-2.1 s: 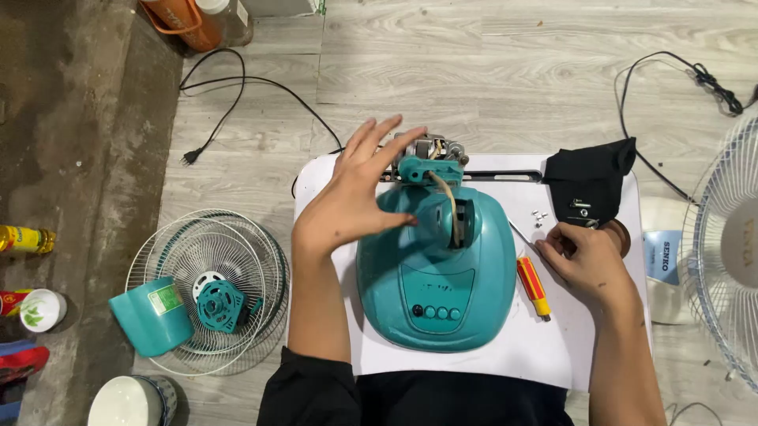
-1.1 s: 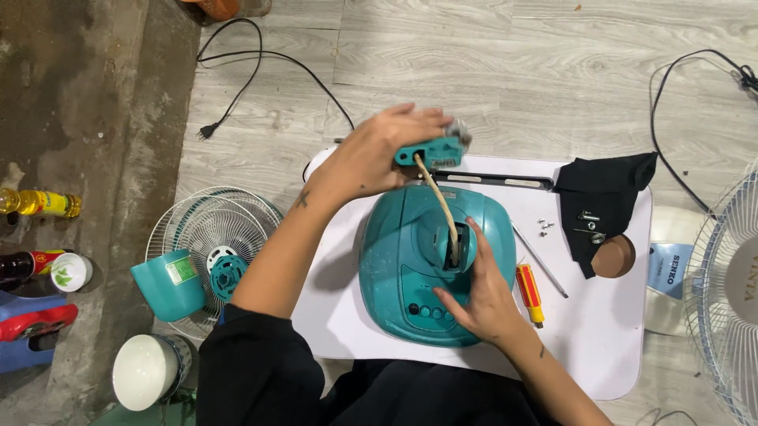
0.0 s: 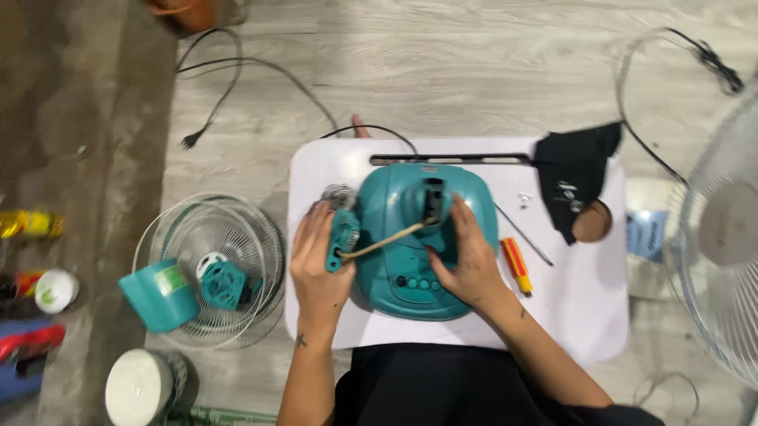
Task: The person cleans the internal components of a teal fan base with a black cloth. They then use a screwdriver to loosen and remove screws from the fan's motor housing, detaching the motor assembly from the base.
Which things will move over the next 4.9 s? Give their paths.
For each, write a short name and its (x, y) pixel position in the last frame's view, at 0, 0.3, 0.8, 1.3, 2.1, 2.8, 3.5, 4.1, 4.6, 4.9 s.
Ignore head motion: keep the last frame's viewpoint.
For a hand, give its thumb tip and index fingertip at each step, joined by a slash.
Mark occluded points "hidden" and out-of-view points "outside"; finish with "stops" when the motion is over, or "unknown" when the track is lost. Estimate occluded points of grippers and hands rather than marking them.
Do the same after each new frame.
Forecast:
black cloth: (573, 169) (573, 169) (572, 167) (566, 152) (658, 135) (673, 153) (646, 249) (507, 266) (478, 290) (468, 296)
metal bolts, nut and spring: (571, 196) (571, 196) (571, 196) hidden hidden (558, 192) (545, 191) stops
left hand: (340, 235)/(335, 212) (354, 239)/(333, 208) (492, 324)/(490, 303) (598, 199)/(603, 191) (548, 199)/(560, 207) (530, 178)/(544, 182) (566, 280)/(608, 249) (505, 304)/(518, 284) (432, 306)/(437, 293) (419, 294)/(420, 289)
right hand: (427, 251)/(449, 204) (511, 218)/(507, 197) (596, 167)/(608, 163) (588, 178)/(598, 168) (703, 138)/(711, 146) (709, 165)/(715, 169) (673, 250)/(752, 232) (527, 286)/(523, 276) (480, 323)/(467, 310) (505, 297)/(494, 293)

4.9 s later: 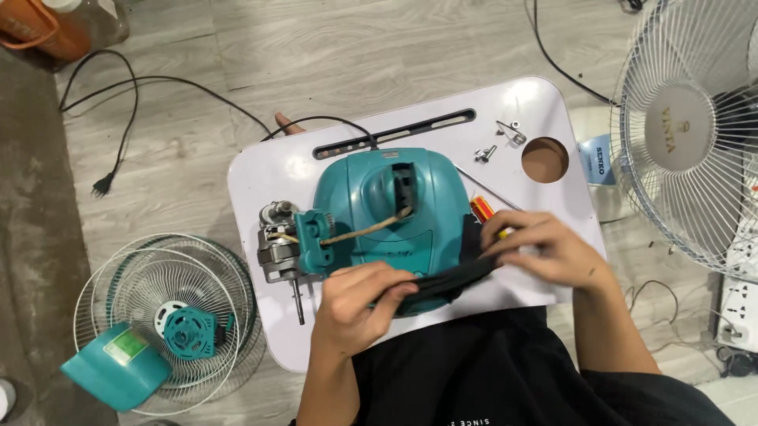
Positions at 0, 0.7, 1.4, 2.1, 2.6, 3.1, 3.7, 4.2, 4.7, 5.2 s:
black cloth: (459, 270) (466, 259) (459, 261) (501, 306) (505, 284) (532, 292) (496, 288) (498, 268) (486, 285) (486, 262)
metal screwdriver shaft: (488, 189) (490, 175) (575, 244) (548, 336) hidden hidden hidden hidden hidden hidden
left hand: (412, 285)/(411, 279) (420, 256)/(431, 252) (416, 269)/(421, 239) (495, 308)/(518, 297) (580, 364)/(620, 350) (482, 275)/(488, 273) (470, 269)/(469, 283) (491, 274)/(489, 265) (481, 289)/(491, 272) (505, 286)/(477, 226)
right hand: (498, 260)/(485, 258) (514, 190)/(507, 176) (539, 252)/(562, 247) (493, 317)/(490, 320) (481, 290)/(472, 287) (501, 255)/(495, 255) (543, 251)/(537, 255) (486, 297)/(523, 229) (495, 244)/(512, 202) (495, 259)/(500, 231)

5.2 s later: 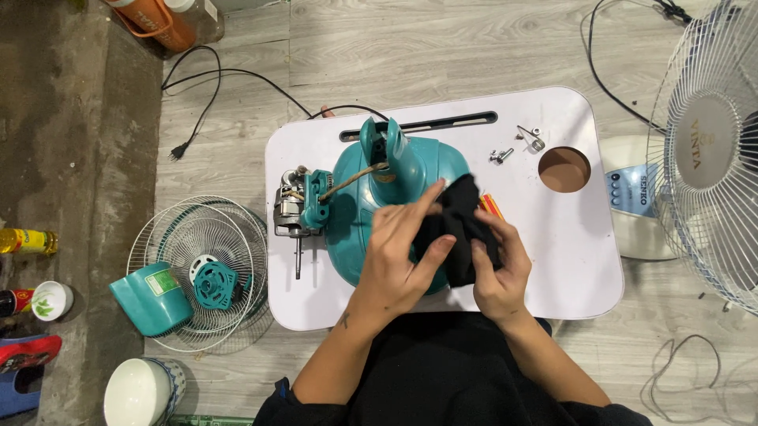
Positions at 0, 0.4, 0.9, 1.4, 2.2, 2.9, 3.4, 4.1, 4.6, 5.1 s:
black cloth: (457, 230) (468, 232) (464, 241) (482, 239) (457, 185) (497, 177) (404, 94) (401, 98) (396, 96) (411, 63)
metal screwdriver shaft: hidden hidden hidden (538, 293) (545, 228) (480, 109) (439, 34) (426, 53) (420, 41) outside
left hand: (453, 235)/(437, 178) (477, 232)/(478, 201) (435, 205)/(447, 190) (444, 215)/(472, 196) (423, 182)/(450, 146) (432, 246)/(433, 206) (396, 155)/(353, 112) (394, 152)/(356, 118) (399, 158)/(362, 120) (397, 165)/(361, 123)
right hand: (479, 242)/(486, 213) (468, 248)/(486, 242) (459, 301)/(496, 271) (495, 242)/(505, 261) (484, 226)/(484, 155) (502, 205)/(512, 141) (438, 101)/(414, 76) (447, 103)/(401, 88) (419, 87)/(398, 89) (413, 57)/(419, 50)

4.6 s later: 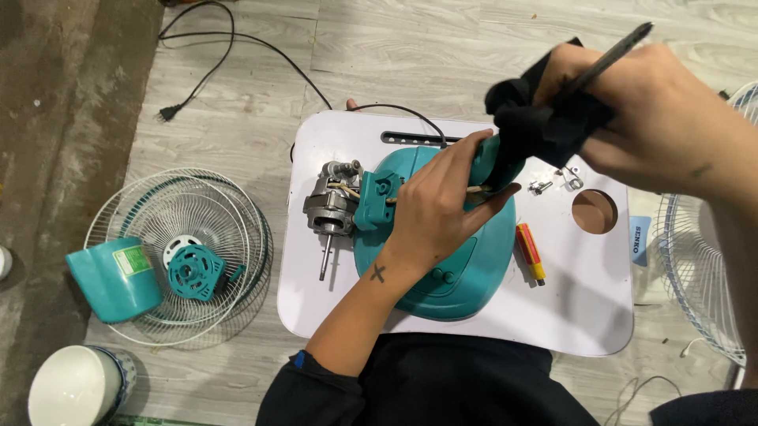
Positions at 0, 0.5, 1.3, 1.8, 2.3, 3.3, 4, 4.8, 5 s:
black cloth: (539, 118) (562, 88) (532, 112) (533, 119) (546, 150) (501, 152) (508, 135) (547, 111) (550, 115)
metal screwdriver shaft: (596, 69) (631, 15) (563, 32) (580, 43) (614, 112) (517, 124) (535, 93) (618, 42) (613, 46)
left hand: (513, 182)/(488, 134) (510, 189)/(488, 138) (509, 187)/(486, 137) (508, 188)/(486, 140) (511, 186)/(491, 142) (504, 193)/(473, 148) (512, 193)/(477, 143) (513, 188)/(488, 139) (510, 188)/(488, 140)
right hand: (571, 115)/(548, 112) (568, 83)/(577, 77) (566, 109)/(538, 104) (557, 116)/(546, 123) (564, 149)/(551, 149) (556, 171)/(499, 138) (564, 148)/(522, 121) (577, 113)/(565, 111) (582, 119)/(569, 108)

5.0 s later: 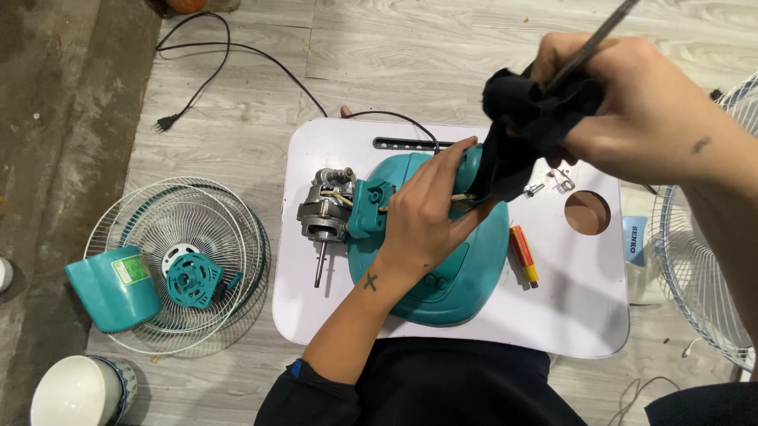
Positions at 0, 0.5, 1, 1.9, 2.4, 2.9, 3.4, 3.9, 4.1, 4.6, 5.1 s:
black cloth: (529, 118) (517, 132) (557, 114) (585, 158) (661, 128) (515, 159) (498, 147) (532, 126) (553, 96) (546, 120) (497, 136)
metal screwdriver shaft: (586, 50) (561, 64) (620, 41) hidden hidden (593, 118) (547, 95) (615, 63) (624, 25) (637, 72) (527, 123)
left hand: (496, 191)/(471, 144) (484, 193)/(471, 143) (501, 191)/(473, 144) (538, 200)/(554, 186) (506, 212)/(492, 109) (478, 209)/(476, 134) (487, 203)/(475, 135) (488, 196)/(487, 124) (491, 193)/(485, 122) (492, 194)/(462, 128) (479, 190)/(458, 145)
right hand: (561, 122)/(547, 111) (559, 132)/(523, 122) (580, 119)/(571, 99) (610, 121)/(591, 122) (736, 119)/(671, 80) (573, 200)/(540, 133) (559, 146)/(526, 130) (571, 121)/(555, 119) (564, 86)/(583, 88) (569, 113)/(548, 137) (527, 146)/(502, 141)

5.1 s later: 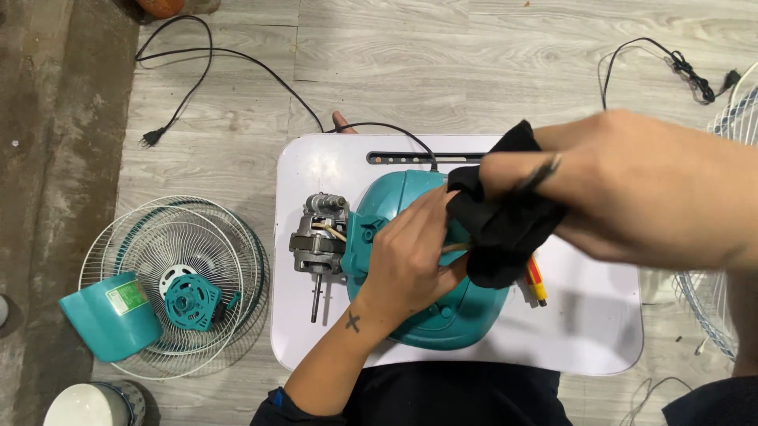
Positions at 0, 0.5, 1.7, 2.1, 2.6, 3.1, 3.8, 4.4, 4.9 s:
black cloth: (503, 213) (505, 216) (671, 177) (600, 292) (657, 315) stops
metal screwdriver shaft: (537, 178) (524, 162) outside (645, 278) (679, 310) (621, 317) (551, 326) (473, 299) (455, 298)
red and yellow screwdriver handle: (535, 279) (535, 279) (535, 279) (535, 279) (535, 279) (535, 279) (535, 279) (535, 272) (580, 289)
left hand: (483, 244)/(458, 193) (479, 240)/(457, 193) (496, 244)/(465, 185) (493, 246)/(465, 188) (492, 245)/(463, 190) (486, 261)/(459, 190) (502, 336)/(511, 309) (452, 291)/(451, 292) (422, 285)/(423, 281)
right hand: (538, 203)/(508, 198) (533, 194)/(488, 190) (683, 157)/(702, 155) (630, 289)/(612, 286) (688, 300)/(630, 289) (669, 321)/(665, 274) (550, 327)/(559, 286) (531, 285)/(523, 252) (578, 303)/(614, 244)

